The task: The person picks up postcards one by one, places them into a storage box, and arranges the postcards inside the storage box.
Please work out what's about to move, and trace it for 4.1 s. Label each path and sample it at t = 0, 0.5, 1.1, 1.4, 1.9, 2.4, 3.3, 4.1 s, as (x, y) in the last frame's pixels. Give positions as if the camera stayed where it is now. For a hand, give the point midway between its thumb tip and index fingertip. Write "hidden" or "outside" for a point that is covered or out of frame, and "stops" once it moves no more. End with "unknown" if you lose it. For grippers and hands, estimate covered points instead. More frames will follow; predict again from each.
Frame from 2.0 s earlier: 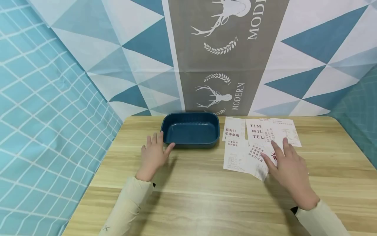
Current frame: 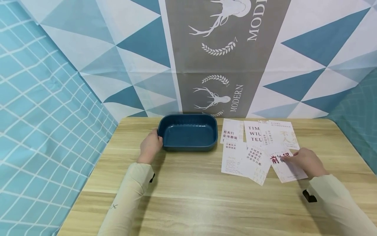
white postcard with large red calligraphy: (287, 165) (290, 162) (286, 156) (284, 154) (277, 151) (269, 148) (255, 144) (244, 139)
right hand: (286, 165) (295, 154) (294, 145) (290, 142) (280, 137) (270, 134) (253, 131) (240, 125)

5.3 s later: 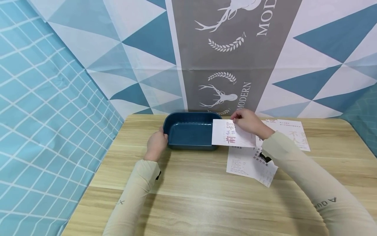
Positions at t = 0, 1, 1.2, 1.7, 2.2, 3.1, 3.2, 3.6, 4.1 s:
white postcard with large red calligraphy: (234, 133) (218, 129) (214, 128) (206, 127) (200, 128) (197, 130) (197, 131) (197, 134) (196, 136)
right hand: (230, 120) (215, 117) (211, 116) (203, 115) (197, 116) (194, 120) (194, 121) (194, 125) (192, 127)

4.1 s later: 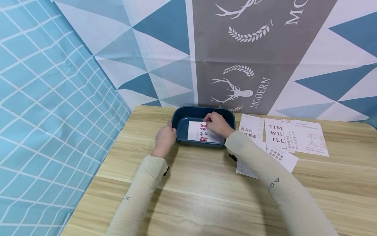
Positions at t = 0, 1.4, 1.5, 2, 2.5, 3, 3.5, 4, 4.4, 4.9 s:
white postcard with four lines of small red text: (281, 161) (281, 161) (281, 161) (281, 161) (281, 161) (281, 161) (281, 161) (281, 161) (289, 170) (289, 169)
right hand: (203, 123) (200, 130) (200, 130) (200, 131) (208, 127) (238, 125) (269, 139) (277, 148) (280, 154) (280, 156)

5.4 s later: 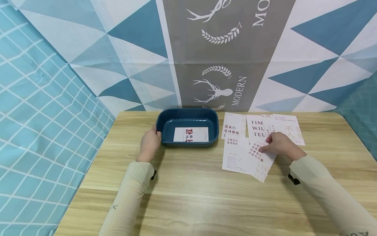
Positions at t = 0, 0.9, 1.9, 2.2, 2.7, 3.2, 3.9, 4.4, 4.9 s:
white postcard with four lines of small red text: (259, 160) (262, 156) (267, 157) (268, 153) (261, 137) (247, 130) (231, 127) (225, 126) (217, 125)
right hand: (262, 148) (268, 140) (268, 137) (272, 133) (270, 121) (259, 115) (246, 115) (241, 115) (234, 114)

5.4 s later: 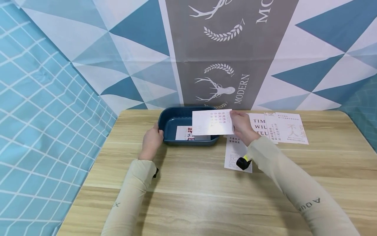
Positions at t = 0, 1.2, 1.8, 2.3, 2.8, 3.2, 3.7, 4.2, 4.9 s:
white postcard with four lines of small red text: (213, 122) (197, 121) (193, 123) (193, 126) (191, 129) (190, 130) (187, 133) stops
right hand: (230, 111) (211, 109) (206, 111) (205, 114) (202, 117) (202, 120) (203, 118) (208, 113) (245, 106)

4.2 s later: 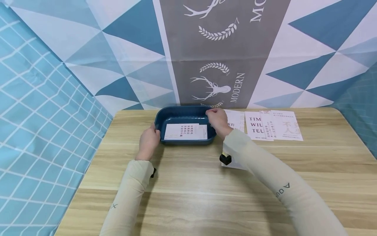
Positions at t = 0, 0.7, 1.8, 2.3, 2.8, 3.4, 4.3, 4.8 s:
right hand: (205, 112) (240, 104) unknown

